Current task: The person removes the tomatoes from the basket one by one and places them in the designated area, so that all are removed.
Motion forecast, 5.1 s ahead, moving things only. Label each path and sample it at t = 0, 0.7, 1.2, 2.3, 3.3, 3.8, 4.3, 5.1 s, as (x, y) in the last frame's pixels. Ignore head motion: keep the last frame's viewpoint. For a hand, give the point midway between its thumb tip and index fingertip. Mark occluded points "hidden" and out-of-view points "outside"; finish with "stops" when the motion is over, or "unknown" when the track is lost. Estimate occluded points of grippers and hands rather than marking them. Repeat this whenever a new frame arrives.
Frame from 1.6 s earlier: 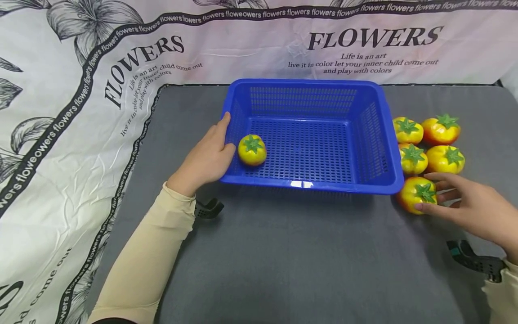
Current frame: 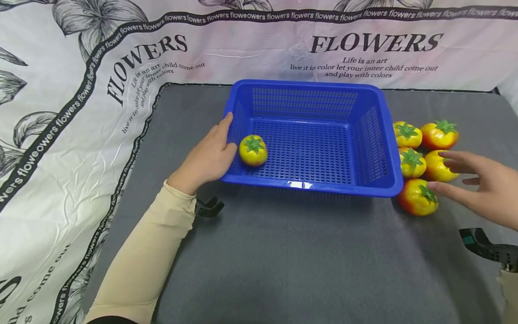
right hand: (437, 165) (421, 152) (398, 139) (334, 125) (287, 125) (270, 128) (254, 142) (253, 148)

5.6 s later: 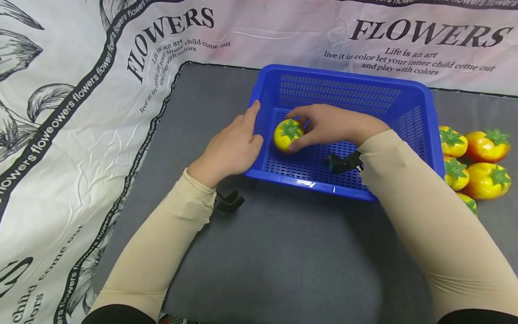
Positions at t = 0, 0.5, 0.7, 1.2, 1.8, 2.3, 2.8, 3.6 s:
yellow-red tomato with green stem: (288, 136) (302, 134) (309, 133) (323, 137) (334, 142) (353, 136) (384, 141) (454, 161)
right hand: (291, 134) (304, 133) (310, 132) (325, 136) (335, 141) (355, 135) (390, 139) (460, 157)

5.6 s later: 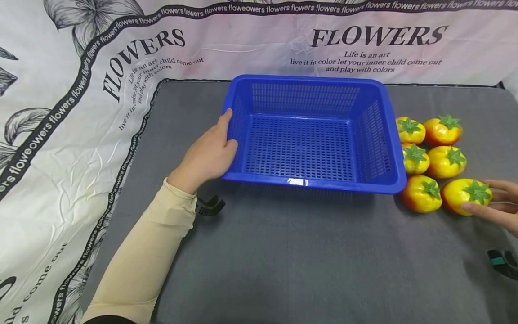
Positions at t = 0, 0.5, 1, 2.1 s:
right hand: (481, 188) (472, 186) (480, 183) (409, 126)

